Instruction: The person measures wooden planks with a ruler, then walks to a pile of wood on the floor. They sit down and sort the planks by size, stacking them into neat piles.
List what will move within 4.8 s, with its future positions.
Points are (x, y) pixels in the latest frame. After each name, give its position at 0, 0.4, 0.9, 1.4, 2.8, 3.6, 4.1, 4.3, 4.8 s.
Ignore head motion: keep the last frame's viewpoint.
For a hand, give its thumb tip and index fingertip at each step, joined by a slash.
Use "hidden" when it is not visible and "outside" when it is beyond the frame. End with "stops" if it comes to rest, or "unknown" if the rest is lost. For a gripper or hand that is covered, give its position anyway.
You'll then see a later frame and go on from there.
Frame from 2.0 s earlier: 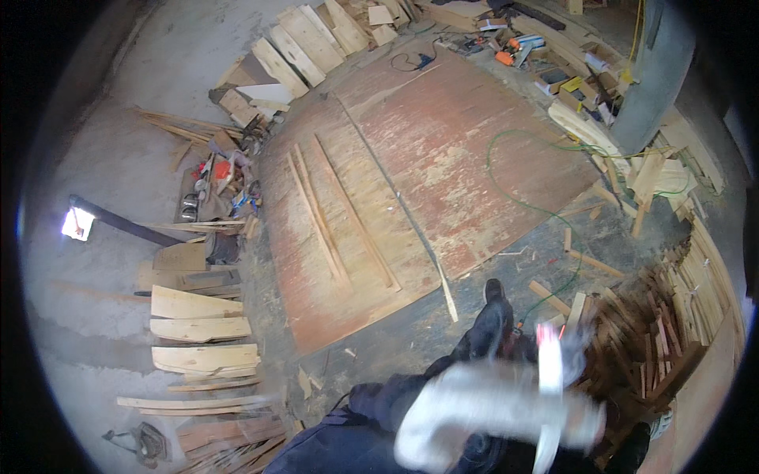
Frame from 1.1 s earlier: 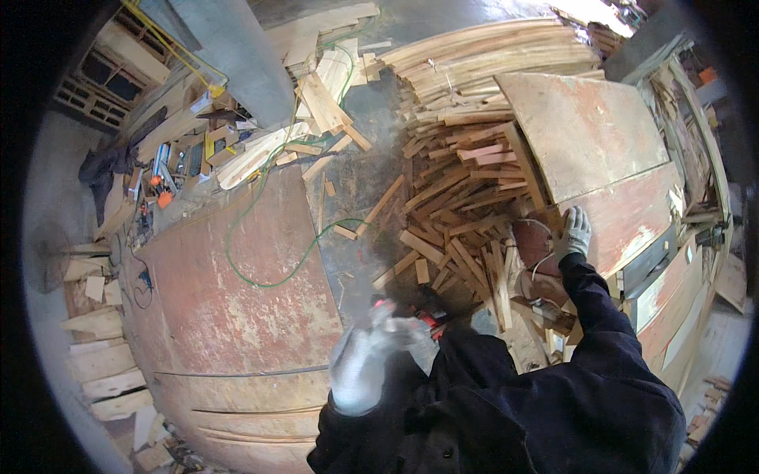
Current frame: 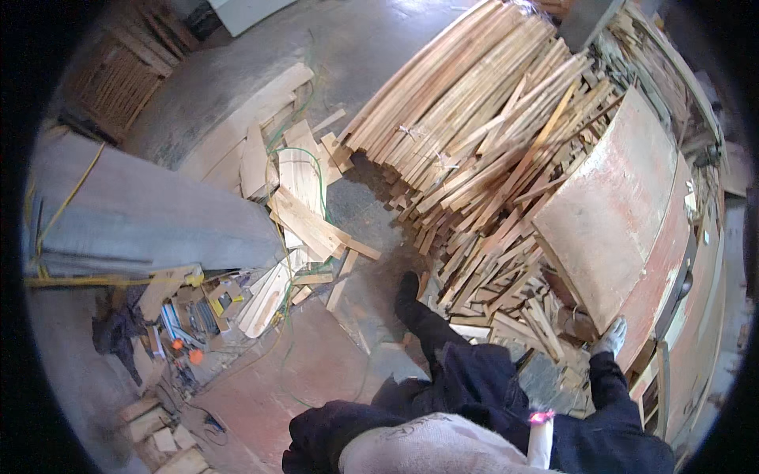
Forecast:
lit cigarette: (541, 441) (395, 16) outside hidden hidden hidden hidden hidden hidden
left hand: outside (154, 73)/(365, 2) outside outside outside outside outside outside outside
right hand: (599, 335)/(620, 318) (584, 325)/(600, 315) (550, 266)/(572, 266) (462, 196)/(476, 205) outside outside outside outside outside

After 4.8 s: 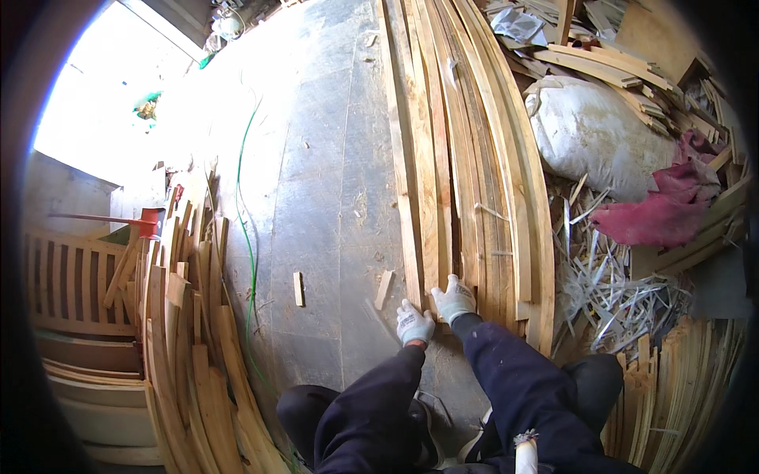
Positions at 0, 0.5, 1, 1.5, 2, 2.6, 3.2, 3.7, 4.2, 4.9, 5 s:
short broken wooden slat: (412, 255) (414, 246) (409, 228) (404, 228) (355, 221) (367, 236) stops
long broken wooden slat: (393, 95) (393, 95) (387, 91) (387, 98) (377, 112) stops
long wooden slat: (425, 148) (425, 148) (425, 148) (425, 148) (425, 148) (433, 163) (438, 158) (440, 164) (420, 164) (392, 186) (391, 197)
left hand: (426, 311)/(405, 302) (425, 298)/(415, 295) (411, 270)/(417, 269) (390, 251)/(406, 249) (326, 258)/(332, 252) (434, 277)/(428, 281) (449, 292)/(455, 290) (445, 291)/(458, 287) (448, 256)/(450, 259) (365, 246)/(346, 237) (366, 253)/(348, 244)
right hand: (436, 289)/(453, 277) (436, 288)/(451, 280) (439, 287)/(442, 288) (440, 287)/(442, 290) (441, 287)/(443, 290) (445, 284)/(447, 286) (459, 248)/(442, 255) (446, 265)/(465, 259) (428, 306)/(448, 286) (419, 293)/(421, 293) (418, 294)/(418, 295)

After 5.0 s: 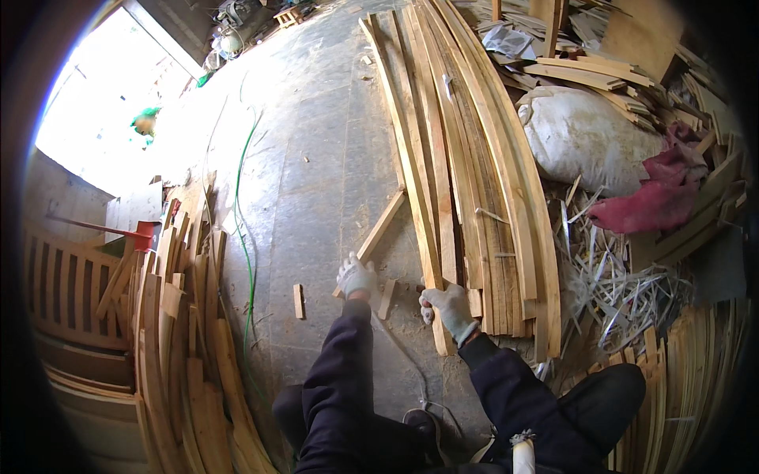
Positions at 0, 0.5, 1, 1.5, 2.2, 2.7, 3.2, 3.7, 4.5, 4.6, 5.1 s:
short broken wooden slat: (371, 242) (381, 239) (365, 254) (346, 265) stops
long broken wooden slat: (395, 100) (395, 100) (368, 116) stops
long wooden slat: (412, 172) (412, 180) (417, 170) (384, 175) (377, 169) stops
wide long wooden slat: (441, 166) (441, 166) (441, 166) (441, 166) (439, 169) (430, 160) (459, 126) (467, 118) (397, 130) (423, 127) (434, 160)
long pale wooden slat: hidden hidden hidden hidden hidden hidden hidden (478, 136) (504, 150) (494, 152) (507, 160)
left hand: (369, 262)/(350, 253) (373, 272)/(364, 274) (367, 277)/(369, 285) (387, 241)/(383, 235) (441, 280)/(437, 281) (445, 280)/(446, 284) (443, 244)/(462, 254) (468, 231)/(490, 246) (371, 216)/(415, 224) (400, 227)/(439, 239) (434, 253)/(462, 256)
right hand: (426, 294)/(425, 296) (422, 304)/(420, 301) (424, 293)/(425, 287) (412, 304)/(423, 293) (445, 305)/(459, 302) (453, 299)/(457, 301) (454, 263)/(476, 249) (482, 256)/(503, 243) (536, 239)/(514, 252) (522, 247)/(507, 259) (526, 256)/(512, 257)

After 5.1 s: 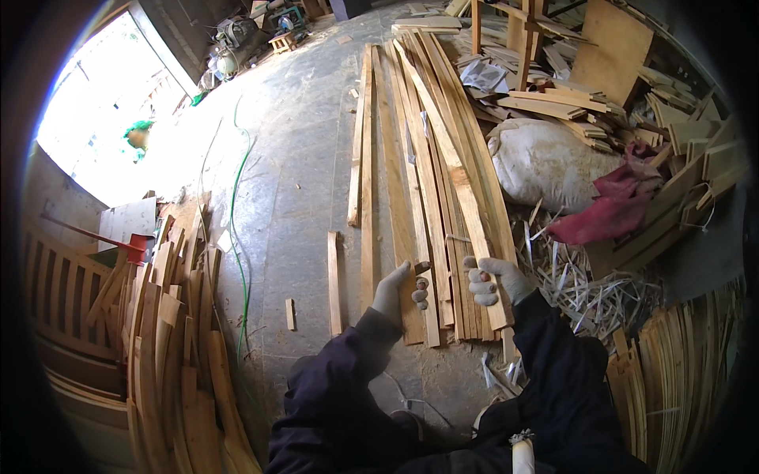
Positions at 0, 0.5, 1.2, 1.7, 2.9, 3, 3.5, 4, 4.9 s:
wide long wooden slat: (397, 196) (396, 197) (397, 196) (403, 199) (387, 189) (382, 189) (375, 189) (362, 194) (359, 209)
long pale wooden slat: (464, 190) (464, 191) (447, 190) (438, 182) (421, 175) (426, 175) (433, 191) (362, 211) (362, 211)
left hand: (407, 263)/(430, 266) (411, 265)/(427, 271) (410, 266)/(423, 272) (424, 268)/(433, 273) (399, 255)/(413, 257) (388, 247)/(404, 251) (377, 244)/(397, 247) (357, 237)/(380, 242) (355, 246)/(373, 251)
right hand: (480, 264)/(469, 265) (481, 290)/(487, 283) (471, 291)/(489, 271) (477, 278)/(479, 274) (468, 269)/(473, 263) (469, 271)/(474, 269) (463, 264)/(451, 275) (440, 312)/(446, 309) (442, 298)/(445, 298)

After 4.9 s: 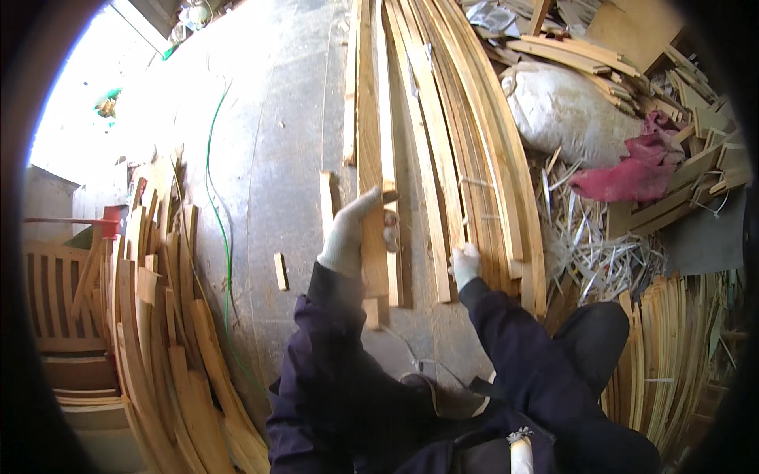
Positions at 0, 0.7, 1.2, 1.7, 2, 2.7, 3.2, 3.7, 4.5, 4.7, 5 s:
wide long wooden slat: (369, 142) (375, 132) (390, 128) (390, 131) (416, 127) (392, 136) (407, 146) (400, 143) (422, 141) (428, 142) (424, 155)
long narrow wooden slat: (444, 148) (443, 136) (434, 113) (438, 110) (456, 105) (438, 116) (429, 122) (421, 117) (423, 123) (426, 134) (424, 138)
left hand: (376, 188)/(396, 195) (383, 188)/(403, 195) (413, 200)/(426, 205) (423, 216)/(432, 220) (456, 210)/(464, 219) (410, 219)/(417, 224) (432, 238)/(439, 231) (420, 234)/(428, 235) (454, 226)/(448, 222) (441, 207)/(438, 213) (442, 197)/(451, 206)
right hand: (454, 247)/(456, 247) (447, 243)/(459, 241) (444, 241)/(454, 238) (452, 238)/(473, 232) (482, 243)/(494, 250) (430, 249)/(450, 237) (427, 243)/(449, 223) (431, 239)/(449, 223) (452, 255)/(436, 262) (441, 269)/(442, 276) (449, 338)/(467, 319)

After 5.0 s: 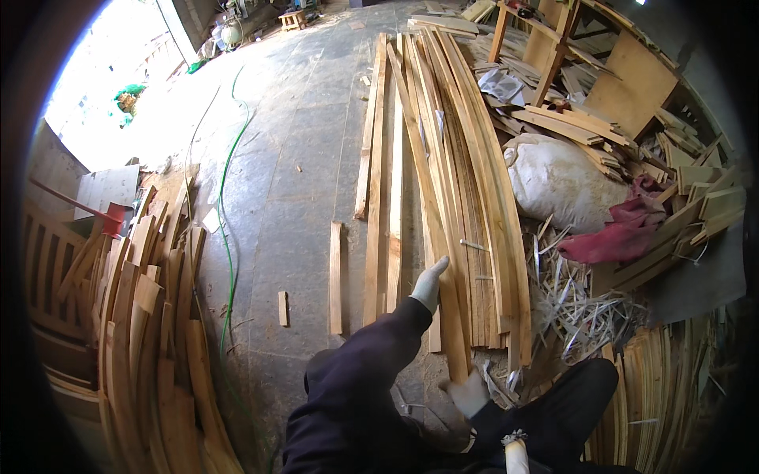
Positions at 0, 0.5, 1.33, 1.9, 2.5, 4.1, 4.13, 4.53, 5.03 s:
wide long wooden slat: (433, 219) (446, 226) (450, 224) (443, 230) (429, 227) (402, 250) (401, 249) (397, 251) (394, 245)
long narrow wooden slat: (446, 213) (462, 221) (462, 219) (463, 225) (437, 225) (407, 256) (406, 255) (402, 258) (399, 249)
left hand: (446, 258)/(452, 266) (462, 258)/(474, 267) (468, 258)/(477, 263) (459, 258)/(467, 262) (438, 250)/(448, 254) (415, 256)/(418, 265) (415, 256)/(418, 265) (409, 259)/(414, 267) (407, 261)/(412, 269)
right hand: (442, 380)/(459, 365) (460, 398)/(487, 380) (468, 396)/(488, 377) (461, 401)/(483, 381) (473, 380)/(479, 355) (437, 324)/(454, 315) (438, 322)/(455, 314) (436, 327)/(448, 323) (434, 326)/(446, 323)

